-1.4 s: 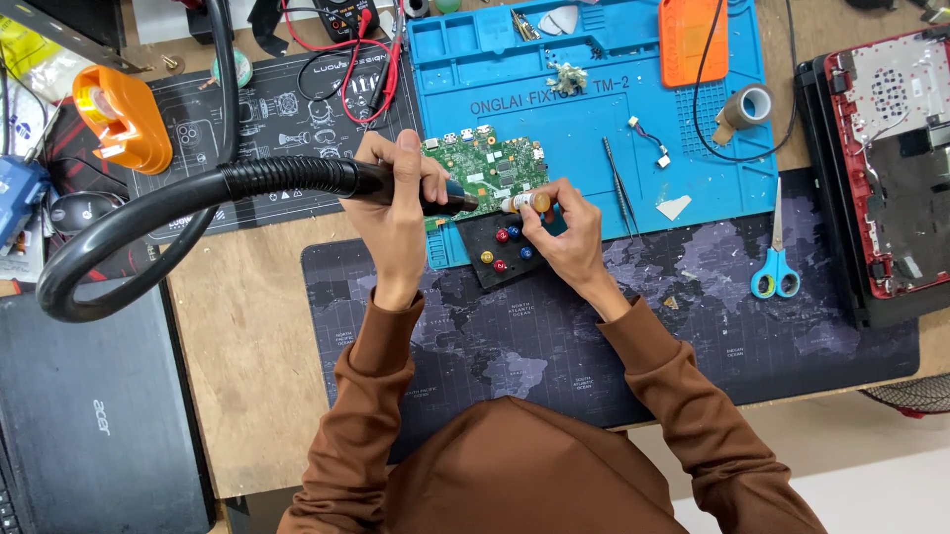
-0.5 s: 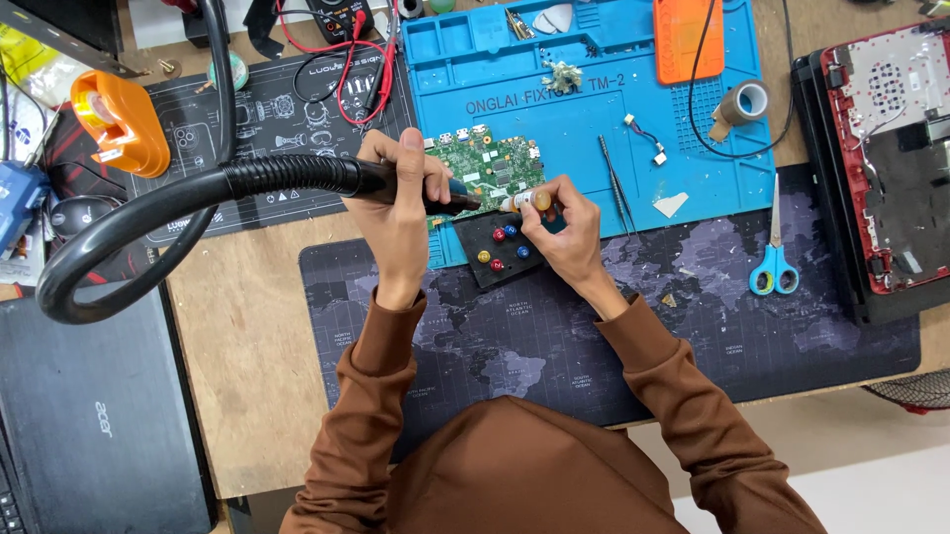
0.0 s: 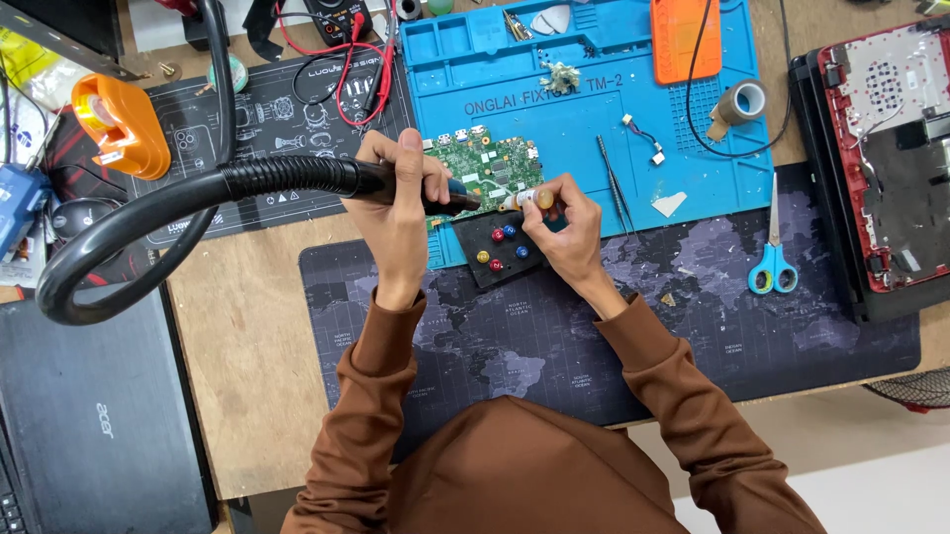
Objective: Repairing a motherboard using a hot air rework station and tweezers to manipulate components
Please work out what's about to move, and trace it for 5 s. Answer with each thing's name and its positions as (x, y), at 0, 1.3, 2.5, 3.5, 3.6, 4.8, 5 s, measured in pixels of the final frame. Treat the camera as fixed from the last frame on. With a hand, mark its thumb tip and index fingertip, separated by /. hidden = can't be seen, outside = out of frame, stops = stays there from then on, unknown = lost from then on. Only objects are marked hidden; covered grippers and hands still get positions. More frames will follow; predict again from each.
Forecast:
black hot air gun with hose: (383, 181) (420, 171) (478, 145) (480, 143) (474, 142) (485, 143) (483, 142)
flux syringe: (528, 197) (592, 172) (660, 100) stops
metal tweezers: (613, 184) (613, 184) (629, 178) (592, 184) (586, 183) (597, 182) (594, 185)
left hand: (413, 134)/(426, 174) (463, 128)/(465, 170) (538, 136)/(509, 182) (533, 134)/(504, 181) (528, 130)/(501, 179) (541, 128)/(513, 178) (537, 130)/(510, 179)
right hand: (527, 201)/(539, 207) (588, 175)/(604, 160) (597, 205)/(607, 176) (551, 185)/(557, 169) (546, 184)/(556, 171) (556, 179)/(567, 172) (556, 181)/(567, 174)

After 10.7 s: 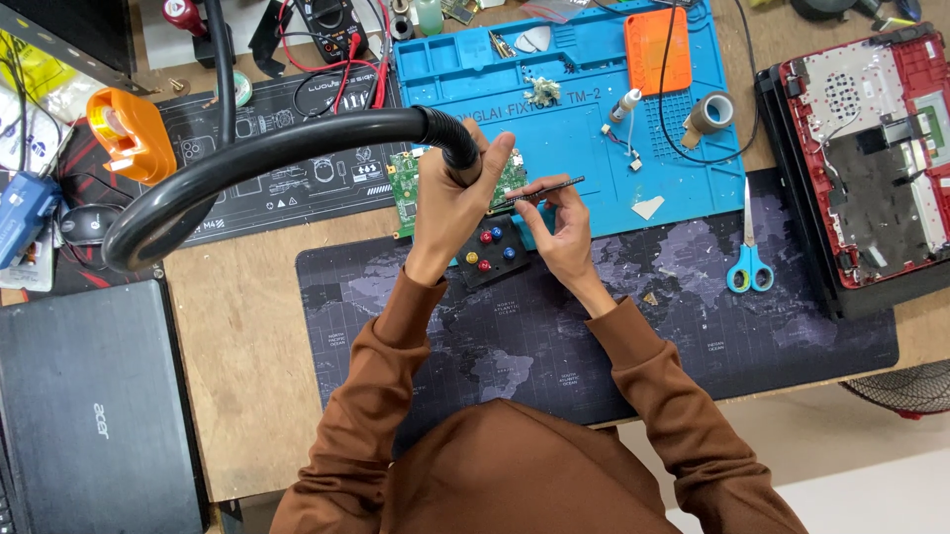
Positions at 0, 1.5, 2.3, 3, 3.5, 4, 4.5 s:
metal tweezers: (537, 193) (586, 167) stops
right hand: (514, 200)/(524, 195) (565, 168)/(574, 166) stops

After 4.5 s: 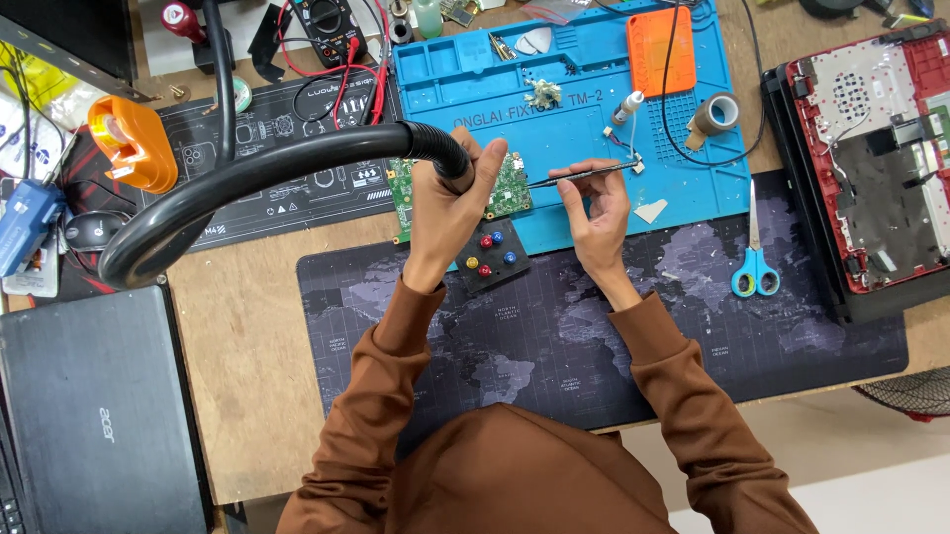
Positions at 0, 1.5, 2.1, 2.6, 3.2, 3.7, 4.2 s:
black hot air gun with hose: (451, 160) (454, 157) (454, 157) (453, 157) (452, 156) (440, 163) (323, 216)
metal tweezers: (583, 174) (535, 198) (535, 199) (536, 199) (535, 198) (558, 186) (404, 60)
left hand: (499, 144)/(481, 186) (504, 142)/(488, 184) (503, 143)/(487, 185) (502, 142)/(486, 184) (502, 142)/(483, 185) (494, 146)/(481, 187) (359, 176)/(367, 218)
right hand: (562, 177)/(570, 171) (513, 206)/(520, 198) (512, 206)/(519, 198) (512, 206)/(519, 199) (511, 206)/(518, 199) (545, 188)/(546, 185) (401, 72)/(393, 86)

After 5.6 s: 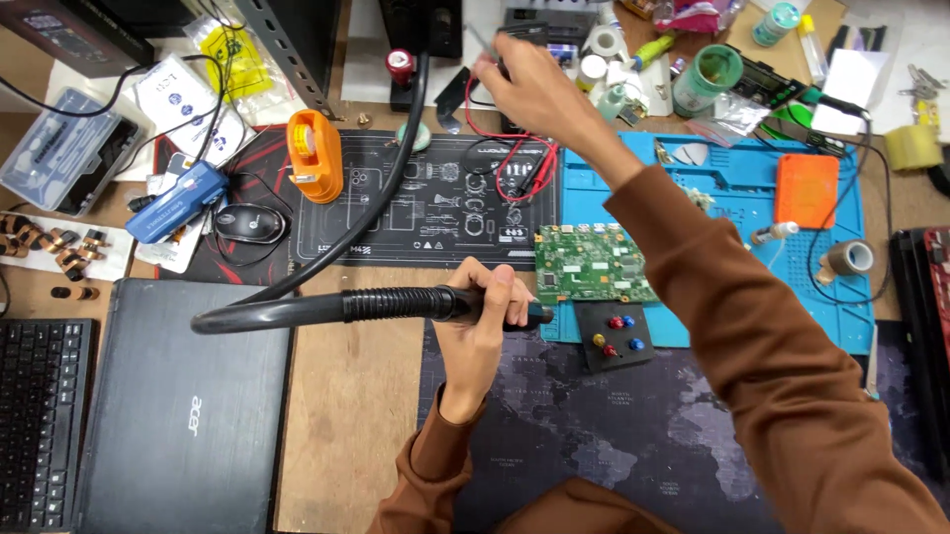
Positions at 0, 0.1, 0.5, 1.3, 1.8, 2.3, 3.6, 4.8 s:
black hot air gun with hose: (463, 304) (471, 309) (561, 298) (677, 253) (683, 246) (669, 250) stops
metal tweezers: (488, 50) (509, 90) (701, 226) (718, 294) (708, 300) (702, 298) stops
left hand: (507, 270)/(500, 305) (517, 276)/(509, 311) (611, 264)/(598, 306) (729, 252)/(693, 286) (732, 245)/(696, 277) (719, 250)/(682, 281) (718, 251)/(685, 283) (724, 251)/(689, 285)
right hand: (479, 62)/(504, 82) (510, 96)/(505, 123) (683, 234)/(684, 222) (704, 294)/(708, 286) (693, 300)/(698, 295) stops

